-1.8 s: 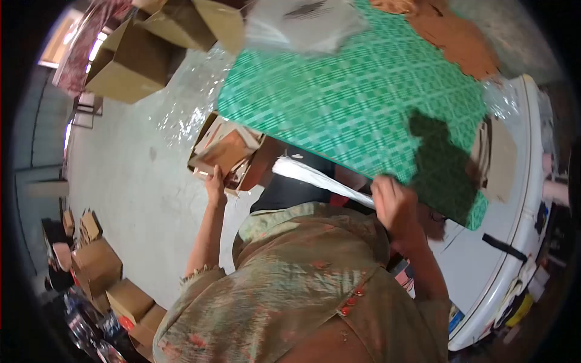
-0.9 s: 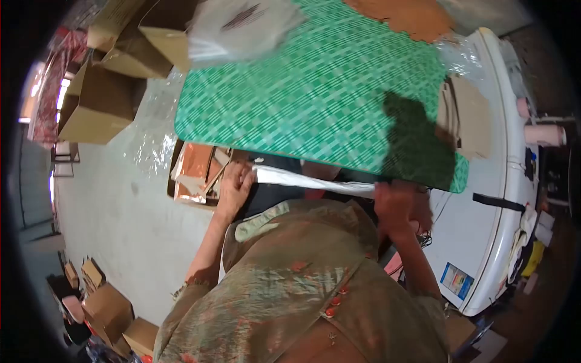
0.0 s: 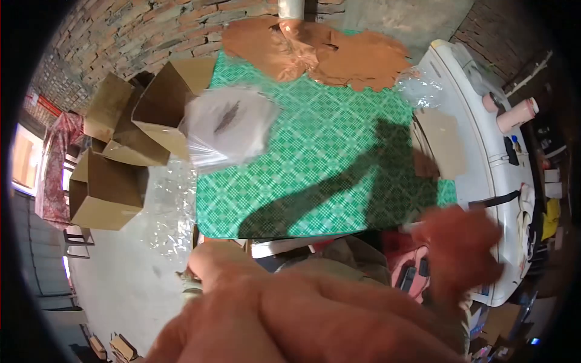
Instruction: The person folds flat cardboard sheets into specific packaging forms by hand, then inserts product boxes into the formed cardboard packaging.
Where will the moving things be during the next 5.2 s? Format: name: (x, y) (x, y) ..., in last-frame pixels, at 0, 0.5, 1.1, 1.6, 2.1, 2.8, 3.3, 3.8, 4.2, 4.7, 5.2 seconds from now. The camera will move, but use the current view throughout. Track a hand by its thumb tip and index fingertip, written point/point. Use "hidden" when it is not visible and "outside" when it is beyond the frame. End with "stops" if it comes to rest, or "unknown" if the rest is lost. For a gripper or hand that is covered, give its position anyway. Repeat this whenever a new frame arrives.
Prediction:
thin stack of cardboard sheets: (441, 142) (441, 142) (441, 142) (441, 142) (439, 143) (430, 120) (334, 131) (336, 133) (336, 135) (327, 147) (330, 151)
left hand: outside outside (446, 250)/(434, 229) (438, 177)/(441, 155) (431, 154)/(421, 155) (405, 134)/(406, 132) (318, 152)/(307, 133) (321, 158)/(312, 142) (317, 162)/(307, 144) (310, 158)/(304, 144) (313, 163)/(305, 147)

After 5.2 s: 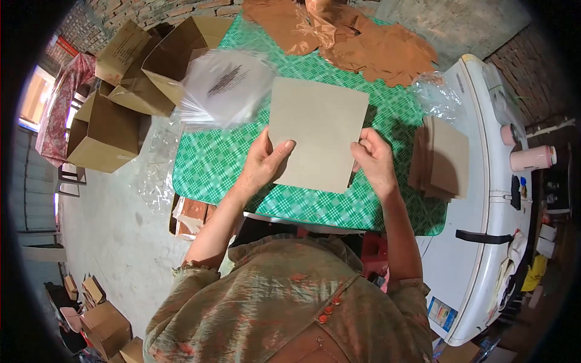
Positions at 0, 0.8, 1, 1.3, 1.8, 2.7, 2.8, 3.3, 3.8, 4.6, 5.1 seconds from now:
thin stack of cardboard sheets: (316, 134) (325, 141) (326, 142) (323, 143) (319, 136) (328, 137) (328, 132) (325, 142) (324, 136) (339, 154) (343, 157)
left hand: (291, 142)/(290, 124) (300, 146)/(298, 128) (302, 143)/(301, 126) (302, 140)/(302, 128) (297, 141)/(295, 122) (300, 139)/(300, 125) (298, 142)/(296, 129) (295, 153)/(292, 139) (300, 150)/(299, 140) (329, 159)/(325, 120) (334, 172)/(341, 144)
right hand: (352, 144)/(352, 144) (362, 146)/(351, 142) (364, 137)/(350, 132) (369, 140)/(351, 129) (368, 146)/(361, 144) (359, 149)/(351, 145) (360, 152)/(356, 149) (357, 151)/(358, 130) (352, 138)/(353, 123) (340, 152)/(341, 140) (343, 153)/(341, 143)

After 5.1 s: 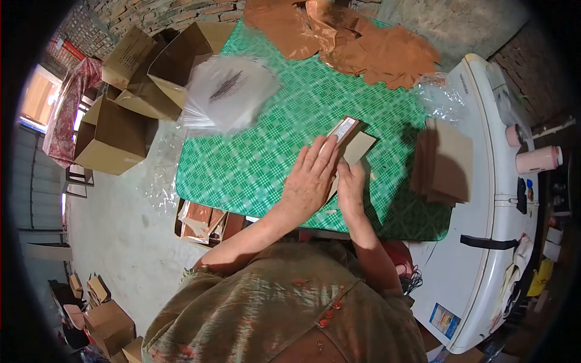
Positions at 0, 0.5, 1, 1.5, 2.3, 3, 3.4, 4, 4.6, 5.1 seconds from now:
thin stack of cardboard sheets: (341, 162) (335, 155) (332, 148) (363, 143) (323, 159) (327, 163) (326, 166) (315, 160) (313, 156) (327, 167)
left hand: (332, 177)/(339, 148) (336, 192)/(342, 159) (325, 211)/(324, 189) (336, 196)/(337, 184) (297, 160)/(302, 146) (303, 164)/(302, 176) (304, 165)/(304, 173) (307, 168)/(302, 174) (305, 178)/(305, 173) (306, 166)/(303, 179)
right hand: (342, 157)/(340, 147) (340, 156)/(338, 148) (355, 159)/(354, 147) (372, 171)/(354, 166) (378, 176)/(377, 166) (353, 160)/(367, 142) (332, 172)/(363, 139) (288, 177)/(312, 140) (273, 188)/(293, 144) (332, 184)/(360, 156)

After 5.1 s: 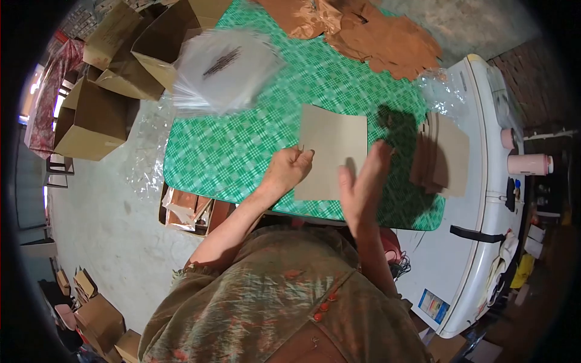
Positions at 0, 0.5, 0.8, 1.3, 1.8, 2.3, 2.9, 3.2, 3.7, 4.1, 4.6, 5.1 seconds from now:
thin stack of cardboard sheets: (332, 154) (332, 152) (333, 154) (334, 156) (331, 167) (330, 168) (331, 169) (332, 154) (328, 148) (324, 152) (324, 147) (333, 149)
left hand: (310, 153)/(305, 166) (310, 151)/(303, 167) (310, 153)/(304, 165) (312, 152)/(306, 167) (308, 151)/(303, 166) (306, 151)/(305, 159) (306, 151)/(305, 157) (309, 150)/(308, 160) (307, 147)/(311, 151) (307, 148)/(306, 159) (307, 150)/(305, 159) (308, 147)/(313, 155)
right hand: (338, 173)/(370, 146) (312, 192)/(344, 155) (354, 175)/(358, 153) (353, 134)/(350, 112) (359, 145)/(359, 130) (328, 187)/(344, 158) (321, 200)/(335, 173) (322, 201)/(336, 175) (353, 177)/(370, 147) (341, 175)/(352, 144) (307, 180)/(327, 142) (357, 174)/(384, 149)

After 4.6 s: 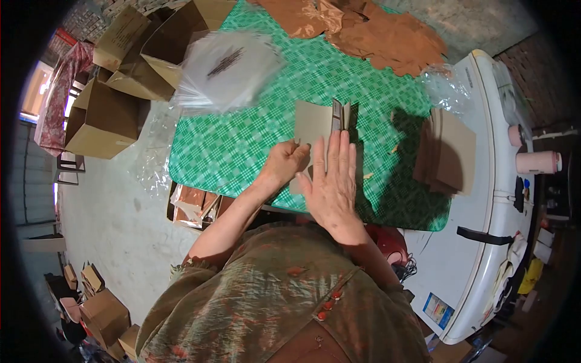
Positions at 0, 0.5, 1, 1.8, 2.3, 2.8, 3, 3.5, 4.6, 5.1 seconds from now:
thin stack of cardboard sheets: (323, 143) (331, 144) (347, 147) (372, 116) (392, 100) stops
thin stack of cardboard sheets: (454, 152) (454, 152) (454, 152) (454, 152) (454, 152) (454, 154) (455, 154) (464, 146) (304, 103) (272, 88)
left hand: (306, 146)/(305, 156) (305, 143)/(311, 151) (312, 141)/(323, 150) (352, 103)/(355, 114) (386, 85)/(378, 75) (435, 164)/(436, 148) (434, 168)/(438, 146) (435, 146)/(434, 138) (276, 127)/(275, 120) (257, 122)/(252, 110)
right hand: (304, 175)/(323, 136) (354, 169)/(382, 144) (386, 166)/(369, 161) (439, 147)/(439, 138) (465, 162)/(475, 162) (468, 162)/(475, 160) (470, 162)/(476, 158) (482, 162)/(487, 156) (387, 159)/(391, 145) (340, 150)/(336, 128)

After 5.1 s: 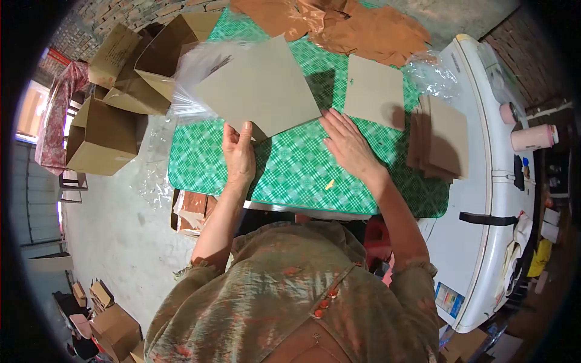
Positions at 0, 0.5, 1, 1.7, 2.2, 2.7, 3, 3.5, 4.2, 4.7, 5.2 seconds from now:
thin stack of cardboard sheets: (259, 89) (293, 103) (318, 110) (312, 130) (312, 139) (313, 137) (308, 140) (320, 157) (309, 151) (302, 155) (310, 140)
left hand: (247, 123)/(242, 112) (269, 126)/(267, 118) (286, 132)/(286, 125) (272, 128)/(282, 130) (277, 138)/(280, 141) (283, 135)/(292, 134) (291, 141)/(297, 139) (301, 162)/(297, 158) (290, 148)/(295, 144) (283, 147)/(289, 140) (251, 120)/(281, 126)
right hand: (330, 143)/(324, 122) (341, 189)/(343, 167) (348, 133)/(347, 124) (353, 151)/(348, 139) (360, 153)/(350, 145) (357, 153)/(349, 142) (353, 151)/(351, 153) (351, 149)/(359, 153) (352, 155)/(345, 157) (348, 171)/(337, 177) (362, 150)/(355, 153)

